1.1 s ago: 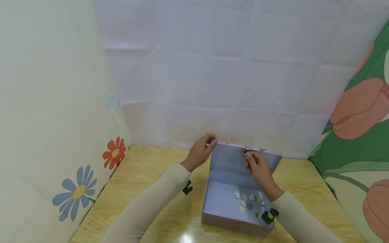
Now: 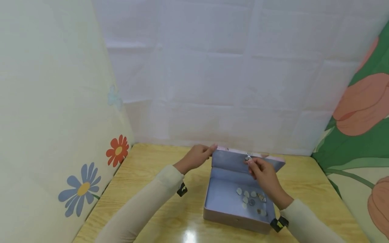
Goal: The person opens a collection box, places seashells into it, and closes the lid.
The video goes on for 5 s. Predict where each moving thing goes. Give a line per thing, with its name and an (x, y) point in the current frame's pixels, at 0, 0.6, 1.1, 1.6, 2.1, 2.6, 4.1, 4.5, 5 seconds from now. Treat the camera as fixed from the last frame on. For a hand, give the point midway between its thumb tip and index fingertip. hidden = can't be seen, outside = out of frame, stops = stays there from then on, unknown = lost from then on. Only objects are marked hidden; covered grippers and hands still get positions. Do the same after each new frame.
pink illustrated tin box lid: (246, 163) (247, 168) (248, 173) (246, 178) (245, 182) (244, 186) (242, 192) stops
left hand: (204, 149) (203, 157) (204, 163) (203, 169) (201, 176) (200, 184) (197, 197) stops
right hand: (234, 161) (233, 175) (233, 183) (231, 191) (230, 200) (228, 210) (225, 225) stops

